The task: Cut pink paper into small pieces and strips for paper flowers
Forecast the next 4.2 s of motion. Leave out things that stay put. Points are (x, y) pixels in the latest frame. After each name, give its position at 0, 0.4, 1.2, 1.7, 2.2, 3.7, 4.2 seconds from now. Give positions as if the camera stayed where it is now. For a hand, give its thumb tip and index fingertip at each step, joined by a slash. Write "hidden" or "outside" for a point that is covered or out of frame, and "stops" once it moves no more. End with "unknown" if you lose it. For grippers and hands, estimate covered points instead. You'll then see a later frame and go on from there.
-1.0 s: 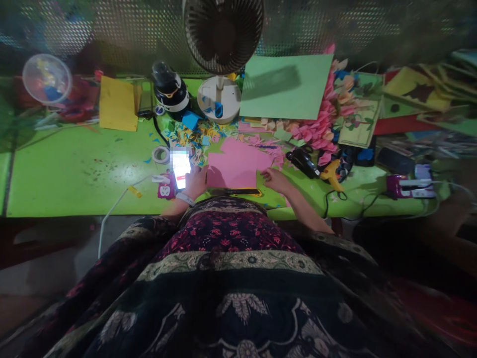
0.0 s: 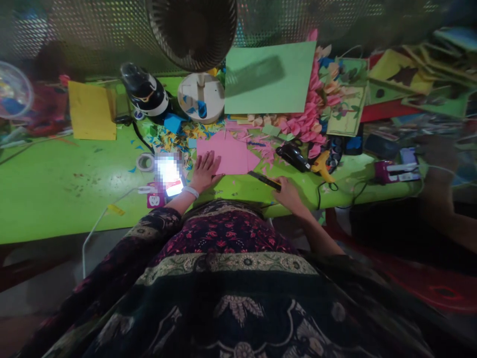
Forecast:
right hand: (274, 191)/(272, 184) (276, 186)/(275, 178) (273, 184)/(272, 178) (263, 179)/(264, 173) (269, 179)/(272, 176) (260, 178)/(259, 172) (261, 179)/(259, 174)

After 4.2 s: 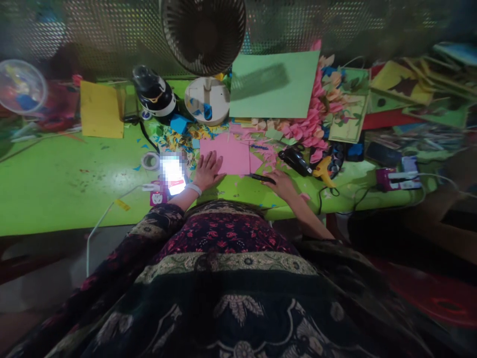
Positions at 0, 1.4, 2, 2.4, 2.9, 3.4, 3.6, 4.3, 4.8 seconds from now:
black and yellow utility knife: (264, 179) (253, 178) (249, 177) (246, 178) (243, 180) (242, 182) (241, 177) (240, 179) (238, 180)
left hand: (225, 174)/(222, 157) (230, 173)/(226, 156) (212, 171)/(216, 165) (211, 171)/(217, 164) stops
right hand: (263, 181)/(261, 177) (252, 181)/(251, 175) (249, 180)/(250, 175) (246, 181)/(246, 175) (243, 183)/(243, 176) (240, 184)/(240, 178) (242, 180)/(242, 175) (241, 182)/(240, 176) (238, 184)/(237, 177)

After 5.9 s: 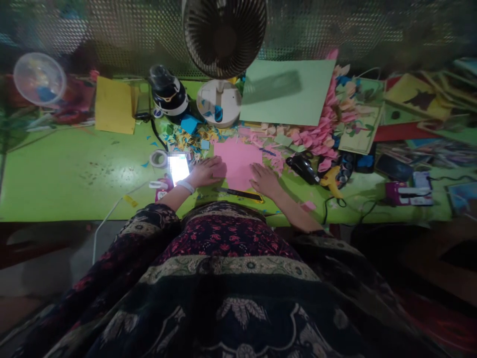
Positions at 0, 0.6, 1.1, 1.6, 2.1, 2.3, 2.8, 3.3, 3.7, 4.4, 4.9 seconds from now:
folded pink paper: (238, 160) (237, 159) (238, 158) (237, 160) (237, 167) (238, 166) (238, 166) (238, 166) (238, 165) (237, 165) (235, 171)
left hand: (218, 178)/(223, 164) (219, 175)/(223, 167) (216, 168)/(223, 167) (219, 168)/(224, 167) (218, 166)/(215, 169) (221, 164)/(219, 154) (238, 185)/(239, 169) (239, 185)/(239, 168) (239, 186)/(238, 168) (236, 185)/(237, 168) (232, 186)/(231, 164)
right hand: (251, 179)/(249, 166) (253, 173)/(250, 168) (249, 174)/(247, 173) (249, 170)/(248, 172) (251, 168)/(258, 175) (252, 165)/(259, 172) (254, 165)/(261, 172) (254, 164)/(259, 171) (253, 164)/(258, 171) (243, 171)/(247, 158) (236, 186)/(244, 167)

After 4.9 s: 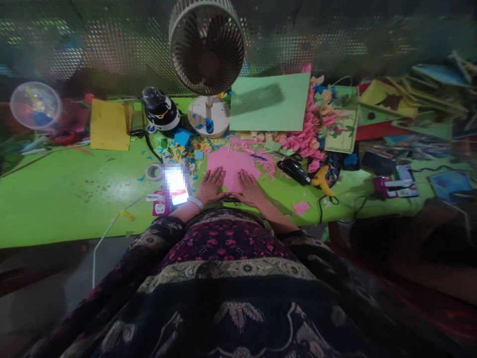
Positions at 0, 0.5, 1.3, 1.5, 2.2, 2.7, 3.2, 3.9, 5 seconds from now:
black and yellow utility knife: (234, 200) (234, 200) (268, 186) (269, 186) (265, 184) (262, 183) (262, 182) (261, 184) (251, 186)
left hand: (228, 192)/(225, 172) (219, 190)/(214, 171) (229, 190)/(230, 174) (230, 190)/(230, 174) (230, 191)/(231, 176) (235, 195)/(236, 179) (238, 195)/(238, 179) stops
right hand: (232, 193)/(238, 174) (238, 195)/(244, 176) (271, 192)/(271, 188) (274, 192)/(273, 186) (268, 187)/(266, 182) (266, 187)/(263, 181) (267, 186)/(263, 181) (264, 187)/(260, 182) (257, 190)/(253, 185)

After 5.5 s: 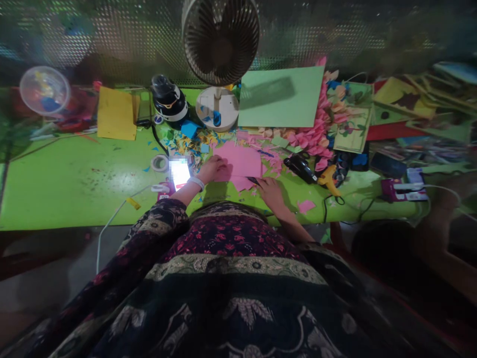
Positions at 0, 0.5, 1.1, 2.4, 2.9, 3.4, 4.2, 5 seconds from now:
black and yellow utility knife: (255, 181) (252, 180) (247, 180) (236, 180) (232, 178) (229, 179) (231, 179) (223, 189)
right hand: (257, 186)/(254, 180) (255, 185)/(251, 179) (251, 185)/(247, 179) (244, 187)/(241, 181) (236, 184)/(235, 178) (236, 184)/(234, 178) (237, 185)/(234, 179) (234, 189)/(232, 180)

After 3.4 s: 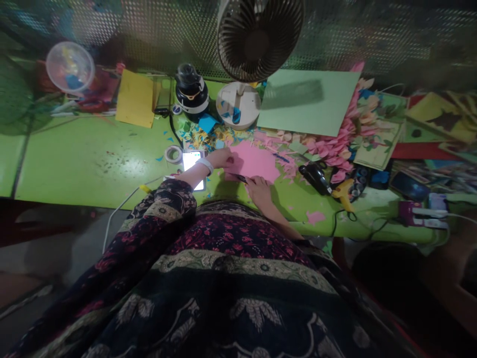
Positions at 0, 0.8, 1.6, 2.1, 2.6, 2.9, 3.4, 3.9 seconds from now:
folded pink paper: (253, 168) (253, 168) (254, 171) (251, 168) (254, 163) (255, 161) (251, 154) (236, 162)
black and yellow utility knife: (241, 179) (243, 179) (235, 189) (250, 190) stops
large pink paper sheet: (256, 152) (256, 152) (256, 152) (256, 152) (256, 152) (256, 152) (256, 152) (256, 163)
left hand: (228, 164)/(231, 163) (227, 165)/(231, 163) (229, 166)/(233, 162) (231, 176)/(237, 163) (225, 169)/(235, 166) (227, 171)/(238, 164) (240, 164)/(235, 163) (227, 167)/(222, 169)
right hand: (245, 185)/(244, 178) (246, 186)/(244, 179) (243, 189)/(242, 180) (260, 180)/(259, 172) (261, 181)/(261, 172) (262, 178)/(255, 171) (247, 185)/(246, 175) (254, 164)/(255, 153)

